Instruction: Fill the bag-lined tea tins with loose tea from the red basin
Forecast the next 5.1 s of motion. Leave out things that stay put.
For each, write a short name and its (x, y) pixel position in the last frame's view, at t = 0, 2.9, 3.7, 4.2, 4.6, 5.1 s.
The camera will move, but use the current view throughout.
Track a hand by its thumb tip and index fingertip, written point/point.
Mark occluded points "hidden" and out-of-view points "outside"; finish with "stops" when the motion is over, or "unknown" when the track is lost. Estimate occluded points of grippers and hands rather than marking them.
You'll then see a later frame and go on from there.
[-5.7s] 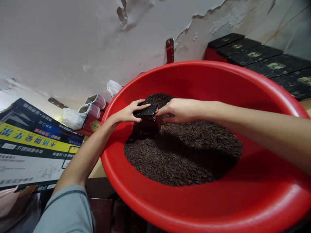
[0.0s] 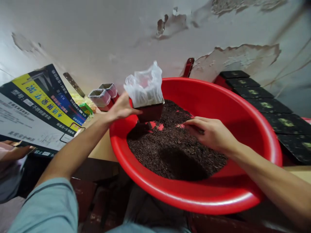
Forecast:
right hand: (187, 127)/(183, 126) (157, 115)/(153, 111) (162, 121)/(160, 120) (161, 114)/(160, 112) (164, 121)/(163, 115) (173, 123)/(176, 107)

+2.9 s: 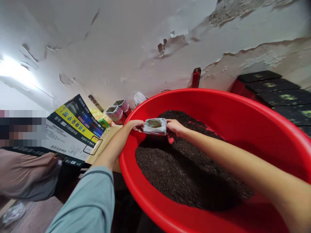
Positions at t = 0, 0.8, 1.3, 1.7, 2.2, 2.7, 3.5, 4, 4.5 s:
right hand: (164, 129)/(160, 124) (170, 134)/(168, 134) (169, 127)/(168, 125) (173, 134)/(172, 127) (184, 135)/(187, 118) (171, 121)/(170, 113) (154, 114)/(157, 107) (148, 124)/(150, 115) (181, 173)/(178, 148)

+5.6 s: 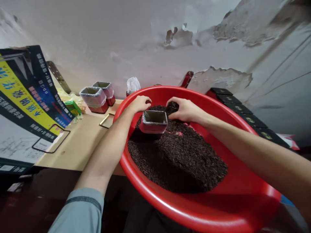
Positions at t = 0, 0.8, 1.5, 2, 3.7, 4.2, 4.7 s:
right hand: (169, 119)/(165, 109) (155, 117)/(146, 113) (162, 169)/(159, 145) (167, 163)/(160, 152) (175, 180)/(161, 156) (174, 169)/(163, 154) (177, 179)/(161, 155)

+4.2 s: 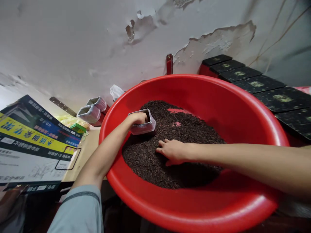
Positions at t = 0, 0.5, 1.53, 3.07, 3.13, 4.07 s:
left hand: (144, 127)/(145, 127) (141, 127)/(144, 128) (125, 114)/(130, 111) (127, 131)/(129, 132) (127, 126)/(130, 127) unknown
right hand: (168, 166)/(157, 152) (172, 175)/(155, 153) (134, 120)/(130, 115) (151, 146)/(154, 137) (147, 154)/(151, 139) (138, 124)/(134, 120)

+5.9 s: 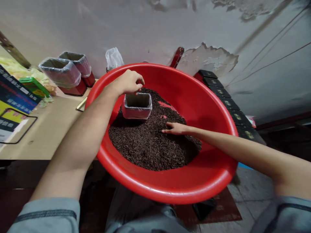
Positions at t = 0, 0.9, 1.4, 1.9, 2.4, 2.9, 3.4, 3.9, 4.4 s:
left hand: (140, 87)/(144, 87) (123, 90)/(129, 92) (132, 93)/(136, 95) (136, 107)/(136, 105) (143, 106)/(144, 108) (144, 100)/(146, 103) (125, 89)/(129, 93) (139, 95)/(140, 96) (143, 103)/(141, 105)
right hand: (162, 129)/(164, 126) (130, 92)/(127, 87) (143, 85)/(136, 85) unknown

